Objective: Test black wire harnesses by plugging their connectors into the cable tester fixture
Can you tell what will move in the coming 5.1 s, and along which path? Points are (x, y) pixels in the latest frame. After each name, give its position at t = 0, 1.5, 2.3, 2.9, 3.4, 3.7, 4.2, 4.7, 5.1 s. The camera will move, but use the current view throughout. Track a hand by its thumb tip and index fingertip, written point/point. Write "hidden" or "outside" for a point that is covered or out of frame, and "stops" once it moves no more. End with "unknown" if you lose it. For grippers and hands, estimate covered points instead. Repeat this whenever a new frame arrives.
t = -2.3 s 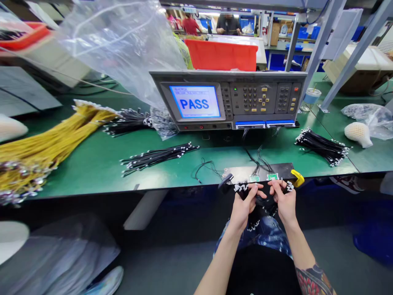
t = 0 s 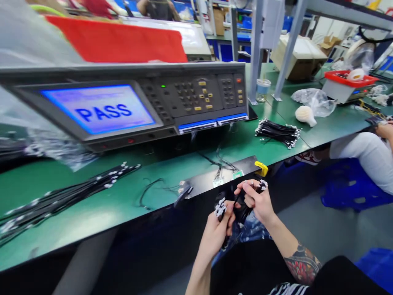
bundle of black wires with white connectors: (223, 216) (212, 213) (209, 207) (205, 212) (215, 223) (220, 222) (222, 216) (193, 228) (202, 224)
bundle of black wires with white connectors: (252, 199) (252, 188) (258, 190) (250, 193) (253, 200) (249, 199) (249, 201) (251, 191) (250, 190)
left hand: (235, 203)/(238, 211) (226, 195)/(231, 199) (222, 186)/(227, 192) (225, 195)/(228, 202) (234, 208)/(241, 216) (234, 208)/(244, 223) (232, 201)/(238, 209) (211, 209)/(214, 211) (220, 209)/(222, 208)
right hand: (242, 183)/(238, 187) (237, 180)/(238, 188) (244, 181)/(243, 184) (236, 186)/(238, 195) (238, 195)/(243, 195) (229, 200)/(230, 201) (233, 192)/(233, 195) (238, 180)/(239, 189) (238, 181)/(238, 188)

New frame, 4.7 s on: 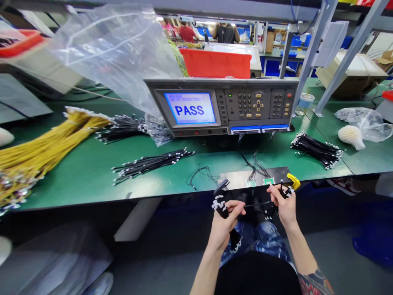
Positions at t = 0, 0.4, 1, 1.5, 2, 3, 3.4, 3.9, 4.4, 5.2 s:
bundle of black wires with white connectors: (225, 215) (234, 214) (240, 208) (240, 202) (239, 199) (238, 200) (236, 210) (248, 220) (251, 218) (233, 213)
bundle of black wires with white connectors: (279, 199) (278, 198) (278, 198) (287, 201) (288, 201) (283, 202) (279, 207) (275, 208) (276, 208) (280, 199)
left hand: (243, 203)/(243, 206) (252, 205)/(251, 206) (257, 196)/(259, 200) (256, 189)/(258, 193) (254, 189)/(258, 194) (256, 187)/(258, 191) (256, 197)/(258, 203) (271, 219)/(270, 226) (265, 211)/(268, 233) (246, 202)/(249, 203)
right hand: (270, 185)/(268, 194) (268, 185)/(266, 192) (269, 183)/(265, 190) (278, 187)/(273, 192) (279, 188)/(274, 192) (273, 188)/(271, 193) (273, 191)/(273, 204) (258, 203)/(256, 201) (259, 202)/(257, 204) (269, 184)/(270, 191)

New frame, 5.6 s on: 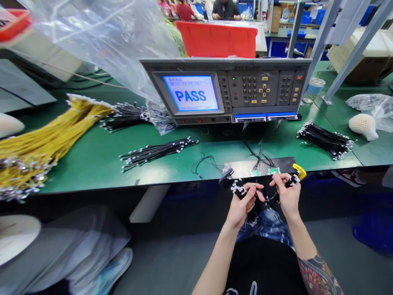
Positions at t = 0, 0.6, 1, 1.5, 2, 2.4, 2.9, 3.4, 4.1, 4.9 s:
bundle of black wires with white connectors: (243, 197) (244, 189) (245, 190) (244, 189) (241, 189) (244, 202) (253, 208) (255, 208) (237, 199) (245, 190)
bundle of black wires with white connectors: (285, 188) (287, 188) (287, 188) (288, 189) (290, 190) (295, 198) (286, 200) (288, 194) (282, 189) (287, 188)
left hand: (259, 186)/(263, 189) (259, 177)/(262, 183) (258, 177)/(262, 183) (258, 176)/(262, 183) (260, 175)/(262, 181) (264, 193)/(266, 200) (274, 203)/(276, 216) (271, 200)/(275, 211) (253, 189)/(253, 194) (258, 176)/(261, 183)
right hand: (275, 173)/(274, 179) (275, 175)/(272, 179) (277, 175)/(273, 179) (278, 175)/(274, 181) (278, 177)/(274, 182) (290, 183)/(291, 196) (270, 194)/(270, 197) (274, 183)/(270, 186) (273, 175)/(271, 182) (277, 174)/(273, 179)

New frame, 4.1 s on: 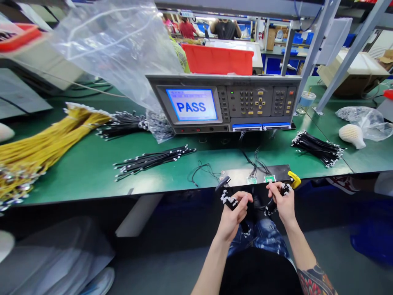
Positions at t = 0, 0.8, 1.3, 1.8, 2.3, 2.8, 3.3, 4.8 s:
bundle of black wires with white connectors: (234, 207) (241, 198) (242, 198) (241, 198) (238, 211) (253, 219) (252, 216) (243, 204)
bundle of black wires with white connectors: (279, 197) (284, 196) (288, 197) (286, 197) (284, 206) (278, 211) (287, 203) (278, 195)
left hand: (250, 196)/(250, 201) (255, 184)/(258, 191) (254, 183)/(257, 192) (254, 181)/(258, 190) (258, 201)/(259, 206) (278, 225)/(272, 230) (266, 206)/(274, 220) (261, 192)/(261, 193)
right hand: (269, 182)/(267, 190) (273, 182)/(269, 186) (279, 183)/(275, 186) (277, 185)/(274, 189) (279, 191)/(278, 206) (257, 213)/(255, 211) (270, 192)/(267, 193) (270, 181)/(267, 187)

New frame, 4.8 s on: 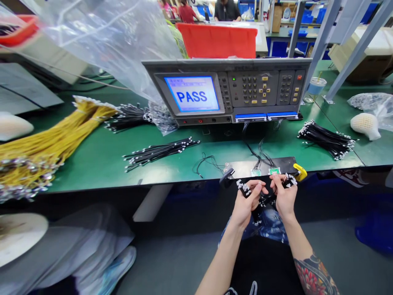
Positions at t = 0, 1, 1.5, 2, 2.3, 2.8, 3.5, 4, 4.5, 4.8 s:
bundle of black wires with white connectors: (247, 196) (245, 191) (242, 189) (249, 207) (260, 211) (239, 202) (241, 197) (245, 192) stops
bundle of black wires with white connectors: (282, 188) (295, 196) (287, 190) (292, 195) (283, 196) (297, 186) (285, 186) (286, 184) (289, 187) (290, 189)
left hand: (265, 184)/(265, 185) (259, 176)/(259, 181) (259, 176)/(258, 184) (273, 206)/(272, 212) (281, 210)/(282, 219) (252, 189)/(256, 192) (255, 186)/(260, 187) (261, 179)/(261, 184) (259, 176)/(260, 181) (258, 175)/(261, 180)
right hand: (274, 173)/(271, 180) (289, 181)/(282, 184) (277, 177)/(270, 181) (289, 180)/(284, 187) (263, 194)/(267, 198) (290, 173)/(287, 177) (274, 173)/(273, 179) (274, 172)/(273, 178) (277, 176)/(274, 179) (278, 178)/(276, 183)

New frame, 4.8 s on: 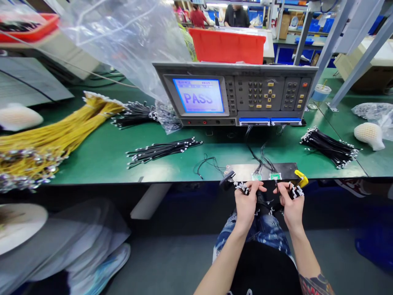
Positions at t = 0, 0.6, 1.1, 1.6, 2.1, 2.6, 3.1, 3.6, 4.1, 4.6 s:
bundle of black wires with white connectors: (246, 193) (245, 205) (259, 219) (251, 207) (232, 199) (244, 198) (246, 192) stops
bundle of black wires with white connectors: (290, 196) (293, 200) (279, 203) (297, 192) (287, 194) stops
left hand: (259, 179)/(262, 184) (268, 204)/(268, 209) (279, 219)/(282, 236) (265, 198)/(274, 205) (245, 190)/(249, 188) (258, 186)/(262, 192) (259, 182)/(262, 186) (259, 180)/(262, 186) (259, 179)/(262, 187) (261, 182)/(261, 192)
right hand: (280, 183)/(277, 188) (287, 187)/(285, 197) (261, 201)/(261, 209) (292, 179)/(287, 183) (276, 181)/(274, 184) (275, 179)/(273, 186) (276, 179)/(273, 184) (275, 179)/(273, 185) (275, 181)/(274, 183) (274, 182)/(270, 185)

